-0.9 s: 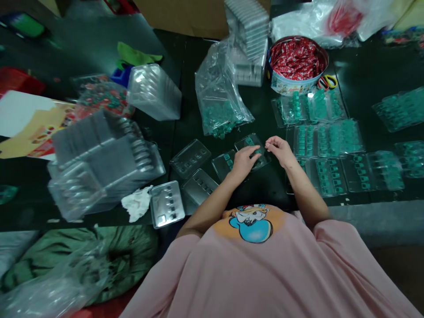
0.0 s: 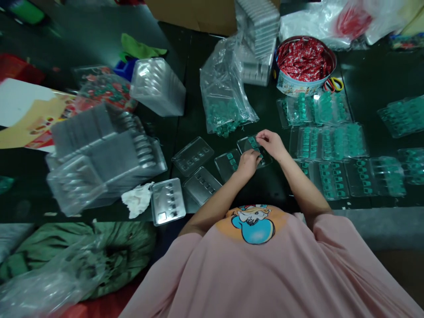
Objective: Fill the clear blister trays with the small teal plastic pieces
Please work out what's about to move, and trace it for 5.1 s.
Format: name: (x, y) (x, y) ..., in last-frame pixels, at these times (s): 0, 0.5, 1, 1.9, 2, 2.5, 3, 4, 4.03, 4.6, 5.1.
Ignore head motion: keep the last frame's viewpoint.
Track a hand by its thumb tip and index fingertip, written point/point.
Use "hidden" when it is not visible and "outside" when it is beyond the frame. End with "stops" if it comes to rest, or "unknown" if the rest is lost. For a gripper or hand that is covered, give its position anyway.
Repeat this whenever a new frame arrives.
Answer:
clear blister tray with teal pieces: (254, 152) (254, 153) (254, 153) (254, 153) (254, 153) (254, 153) (254, 153) (254, 150) (254, 150) (257, 153) (241, 163)
clear blister tray with teal pieces: (230, 166) (230, 166) (230, 166) (230, 166) (230, 166) (230, 166) (230, 166) (230, 166) (230, 166) (230, 175) (236, 176)
small teal plastic piece: hidden hidden (237, 141) (243, 148) (245, 148) (251, 151) (259, 150) hidden hidden hidden hidden
left hand: (260, 159)/(261, 157) (231, 150)/(232, 148) (238, 143)/(236, 138) (243, 148)/(244, 145) (245, 148)/(244, 145) (251, 152)/(247, 149) (259, 152)/(258, 146) (262, 165)/(265, 159) (263, 166)/(265, 159) (226, 161)/(222, 147) (224, 168)/(224, 153)
right hand: (257, 140)/(256, 140) (229, 137)/(226, 136) (241, 146)/(239, 142) (258, 136)/(259, 138) (256, 140)/(256, 139) (252, 153)/(254, 154) (260, 153)/(263, 154) (275, 143)/(272, 143) (275, 142)/(271, 142) (271, 144)/(266, 138) (255, 163)/(251, 149)

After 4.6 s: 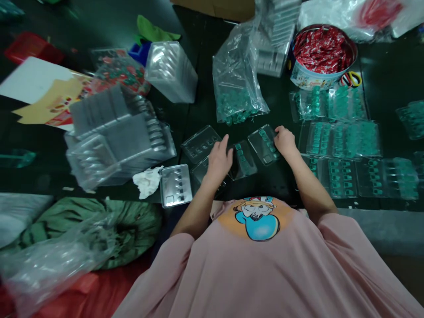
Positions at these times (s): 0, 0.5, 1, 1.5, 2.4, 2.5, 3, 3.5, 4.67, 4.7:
clear blister tray with teal pieces: (265, 145) (248, 154) (250, 158) (322, 171) (374, 178) (369, 178) (367, 177) (344, 183) hidden hidden
clear blister tray with teal pieces: (241, 160) (245, 163) (258, 161) (363, 181) hidden hidden hidden hidden hidden hidden
clear blister tray: (201, 145) (201, 145) (201, 145) (201, 145) (201, 145) (201, 145) (201, 145) (201, 145) (223, 158) (223, 158)
clear blister tray: (204, 175) (204, 175) (204, 175) (204, 175) (204, 175) (204, 175) (204, 175) (211, 172) (260, 154) (260, 154)
left hand: (234, 150)/(231, 136) (231, 158)/(232, 142) (242, 160)/(232, 144) (302, 178)/(301, 148) (254, 174)/(254, 163) (246, 176)/(246, 166) (246, 179)/(246, 170) (224, 183)/(225, 175) (241, 169)/(245, 161) (242, 171)/(246, 163)
right hand: (279, 137)/(275, 131) (263, 155)/(259, 141) (260, 162)/(259, 146) (329, 174)/(332, 158) (369, 173)/(389, 169) (351, 174)/(377, 168) (360, 188)/(363, 175) (333, 176)/(334, 164) (260, 157)/(259, 148) (260, 157)/(260, 148)

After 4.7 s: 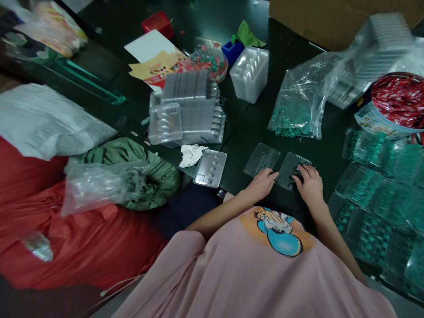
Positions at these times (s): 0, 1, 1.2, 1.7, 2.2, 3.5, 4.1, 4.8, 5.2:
clear blister tray: (262, 162) (270, 166) stops
small teal plastic piece: hidden hidden hidden hidden (290, 138) (309, 154) (305, 157) hidden hidden
left hand: (273, 180)/(279, 174) (263, 167)/(264, 161) (268, 161)/(265, 160) (278, 137)/(282, 134) (289, 138)/(289, 135) (304, 153)/(309, 153) (300, 155)/(305, 157) (302, 161)/(304, 160) (301, 161)/(306, 161)
right hand: (295, 176)/(297, 167) (300, 174)/(297, 164) (304, 167)/(300, 157) (293, 141)/(291, 133) (288, 142)/(289, 139) (311, 154)/(315, 155) (309, 158)/(305, 156) (309, 149)/(303, 145) (301, 141)/(299, 137)

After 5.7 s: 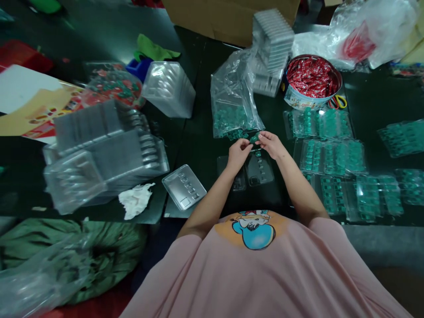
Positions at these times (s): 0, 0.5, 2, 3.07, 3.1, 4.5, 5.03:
small teal plastic piece: (254, 139) (256, 143) (259, 149) hidden hidden hidden hidden
small teal plastic piece: hidden hidden hidden hidden hidden (262, 156) (270, 174)
left hand: (253, 147)/(252, 143) (253, 146)/(256, 143) (258, 151)/(258, 146) (245, 154)/(249, 152) (241, 152)/(245, 150) (257, 158)/(259, 156) (270, 178)/(273, 174)
right hand: (256, 136)/(257, 136) (256, 142)/(259, 139) (261, 151)/(260, 150) (245, 147)/(243, 144) (244, 148)/(242, 144) (264, 158)/(263, 157) (270, 176)/(273, 174)

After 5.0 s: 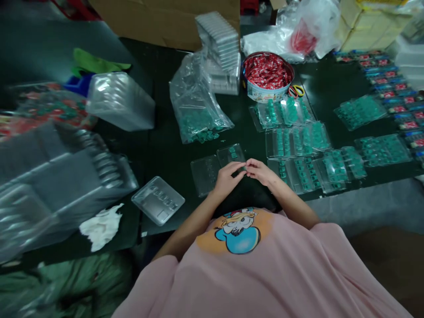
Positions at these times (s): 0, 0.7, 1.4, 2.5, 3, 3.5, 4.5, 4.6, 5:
small teal plastic piece: hidden hidden hidden (235, 175) (237, 183) (241, 179) hidden hidden hidden
left hand: (244, 172)/(247, 167) (237, 162)/(241, 163) (233, 163)/(235, 160) (235, 179)/(234, 173) (235, 185)/(233, 181) (239, 185)/(241, 180) (242, 165)/(246, 163) (243, 165)/(247, 164) (243, 166)/(245, 169)
right hand: (243, 169)/(247, 168) (251, 167)/(252, 166) (218, 140)/(212, 138) (237, 180)/(237, 176) (239, 184)/(241, 185) (241, 180)/(245, 181) (252, 163)/(247, 160) (252, 164)/(246, 160) (242, 155)/(237, 153)

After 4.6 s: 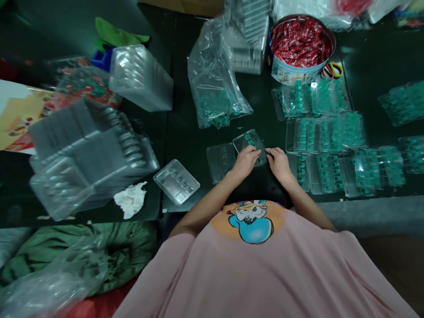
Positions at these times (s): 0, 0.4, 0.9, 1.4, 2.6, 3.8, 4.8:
small teal plastic piece: hidden hidden hidden hidden hidden (224, 144) (226, 157)
left hand: (259, 155)/(263, 155) (260, 157)/(261, 160) (234, 146)/(236, 140) (235, 141)/(235, 132) (259, 164)/(262, 161) (224, 145)/(222, 141) (227, 160)/(225, 154)
right hand: (269, 155)/(263, 150) (260, 144)/(254, 142) (236, 123)/(234, 120) (243, 138)/(246, 135) (268, 154)/(268, 153) (227, 145)/(220, 143) (223, 162)/(231, 156)

